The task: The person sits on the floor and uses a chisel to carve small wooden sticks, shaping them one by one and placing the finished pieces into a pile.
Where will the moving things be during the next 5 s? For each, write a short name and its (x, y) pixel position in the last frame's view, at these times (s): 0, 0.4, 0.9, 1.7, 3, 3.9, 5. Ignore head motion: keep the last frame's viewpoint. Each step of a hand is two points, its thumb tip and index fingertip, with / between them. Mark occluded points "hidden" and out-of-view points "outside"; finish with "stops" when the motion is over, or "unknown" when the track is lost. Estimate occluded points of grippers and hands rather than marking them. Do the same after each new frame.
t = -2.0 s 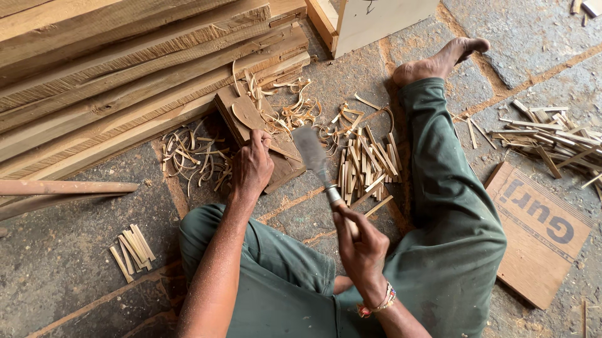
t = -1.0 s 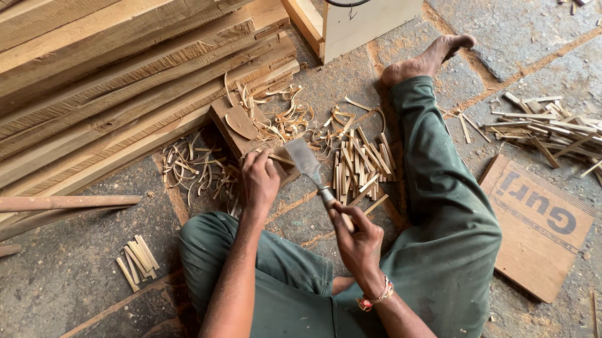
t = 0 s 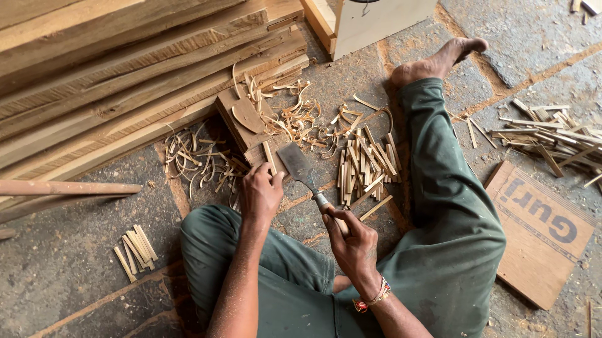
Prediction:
wide chisel with wooden handle: (315, 191) (315, 190) (316, 192) (326, 217) (324, 219) (305, 190) (324, 218)
left hand: (281, 173)/(270, 169) (281, 172)/(275, 173) (288, 171)/(273, 170) (361, 226)/(335, 226) (360, 225)/(332, 228) (330, 182)/(327, 172) (350, 213)/(336, 208)
right hand: (326, 216)/(329, 210) (326, 217)/(328, 209) (327, 218)/(329, 208) (347, 258)/(350, 242) (346, 261)/(346, 244) (313, 217)/(314, 211) (351, 259)/(350, 241)

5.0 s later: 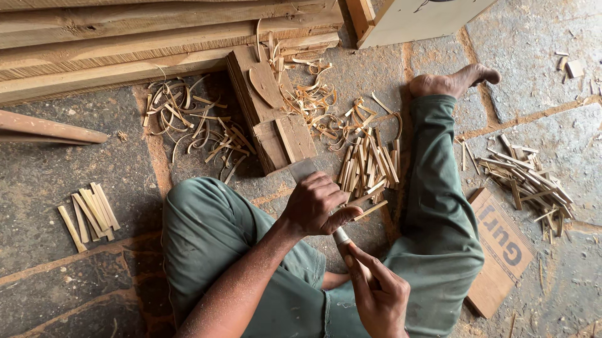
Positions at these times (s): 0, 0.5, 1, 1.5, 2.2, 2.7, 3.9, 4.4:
wide chisel with wooden handle: (329, 214) (325, 214) (314, 192) (309, 172) (321, 178) (320, 178) (328, 215) (326, 214)
left hand: (361, 214)/(339, 205) (354, 203)/(344, 195) (338, 175)/(337, 150) (313, 140)/(306, 126) (279, 143)/(274, 149) (279, 143)/(276, 148) (362, 219)/(331, 217) (360, 219)/(330, 217)
right hand: (351, 260)/(354, 242) (345, 259)/(345, 245) (328, 230)/(327, 226) (327, 206)/(328, 197) (330, 209)/(332, 201) (330, 209)/(331, 201) (350, 260)/(352, 245) (347, 259)/(349, 242)

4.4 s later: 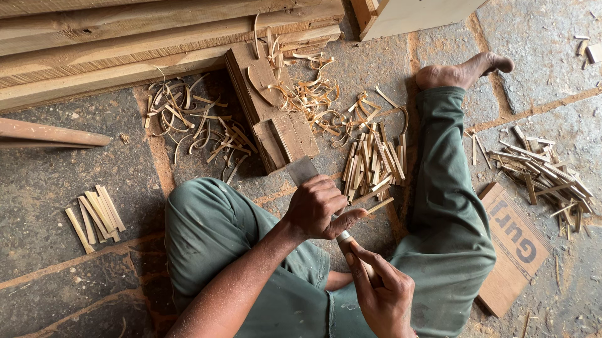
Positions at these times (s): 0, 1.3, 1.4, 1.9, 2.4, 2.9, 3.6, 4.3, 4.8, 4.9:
wide chisel with wooden handle: (329, 212) (303, 169) (305, 170) (335, 190) (333, 211) (321, 195) (306, 171) (325, 172) (318, 179) (318, 175)
left hand: (364, 217)/(334, 215) (327, 149)/(332, 126) (325, 147)/(329, 128) (349, 198)/(345, 172) (362, 206)/(340, 204) (344, 187)/(349, 160) (321, 142)/(318, 108) (291, 138)/(278, 140) (276, 149)/(270, 153) (275, 151)/(270, 155)
right hand: (351, 258)/(353, 241) (313, 200)/(311, 196) (312, 200)/(313, 198) (352, 233)/(356, 218) (355, 255)/(358, 238) (338, 237)/(340, 234) (316, 203)/(318, 200) (337, 204)/(340, 192) (327, 208)/(330, 198) (327, 204)/(330, 196)

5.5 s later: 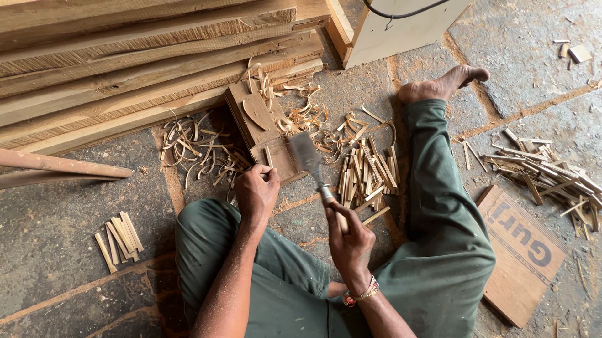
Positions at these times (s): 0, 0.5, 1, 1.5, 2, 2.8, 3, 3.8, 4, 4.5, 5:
wide chisel with wooden handle: (321, 184) (319, 187) (318, 188) (319, 187) (320, 188) (322, 223) (321, 224) (306, 194) (299, 185) (333, 194) (336, 225)
small thin wooden stick: (269, 160) (277, 150) (283, 153) (271, 157) (270, 153) (259, 155) stops
left hand: (274, 169)/(272, 174) (278, 161)/(276, 161) (282, 163)/(277, 160) (273, 166)/(270, 167) (277, 160)/(273, 166) (350, 229)/(336, 217) (347, 225)/(333, 218) (332, 188)/(336, 160) (324, 172)/(328, 141) (350, 214)/(351, 183) (366, 238)/(347, 231)
right hand: (330, 212)/(333, 204) (325, 216)/(330, 207) (320, 218)/(330, 205) (320, 219)/(332, 205) (324, 220)/(334, 206) (341, 267)/(344, 250) (339, 267)/(341, 250) (320, 234)/(319, 226) (312, 218)/(312, 214) (346, 234)/(351, 220) (351, 269)/(354, 256)

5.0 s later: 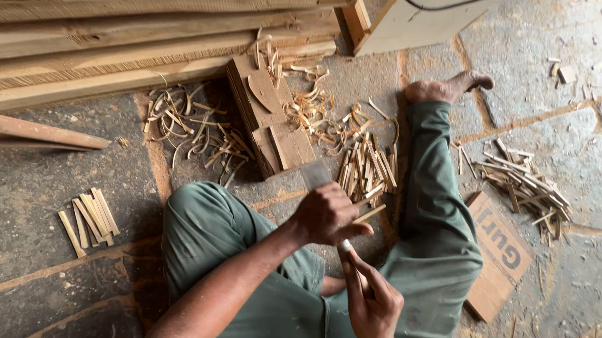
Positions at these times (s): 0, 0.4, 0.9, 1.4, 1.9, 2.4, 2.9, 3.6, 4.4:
wide chisel with wooden handle: (336, 221) (324, 216) (316, 213) (301, 177) (319, 179) (328, 210) (310, 211) (296, 176) (317, 193)
left hand: (366, 236)/(343, 226) (358, 225)/(338, 216) (348, 216)/(345, 184) (335, 176)/(332, 138) (283, 156)/(279, 155) (333, 200)/(328, 186) (338, 202)/(336, 175) (323, 152)/(324, 123) (271, 147)/(266, 148)
right hand: (349, 266)/(353, 254) (339, 262)/(343, 249) (329, 256)/(334, 248) (312, 208)/(314, 207) (331, 211)/(334, 201) (345, 253)/(350, 242) (325, 254)/(329, 247) (310, 213)/(312, 214) (327, 224)/(329, 218)

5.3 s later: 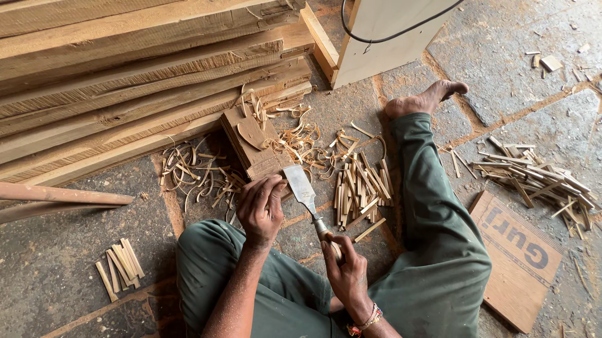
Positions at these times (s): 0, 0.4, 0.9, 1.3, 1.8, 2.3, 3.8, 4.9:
wide chisel with wooden handle: (314, 215) (314, 215) (316, 216) (319, 214) (315, 243) (313, 243) (298, 204) (317, 209)
small thin wooden stick: (266, 185) (267, 175) (265, 171) (263, 171) (271, 180) (271, 180) hidden (261, 175)
left hand: (279, 186)/(276, 179) (272, 184)/(269, 187) (273, 177)/(266, 176) (267, 164)/(263, 169) (339, 242)/(330, 235) (336, 233)/(332, 229) (280, 170)/(276, 161) (265, 169)/(264, 174)
right hand: (325, 244)/(328, 239) (325, 246)/(328, 241) (326, 245)/(329, 240) (330, 245)/(333, 229) (335, 285)/(335, 266) (331, 285)/(332, 271) (312, 231)/(311, 226) (330, 238)/(332, 229)

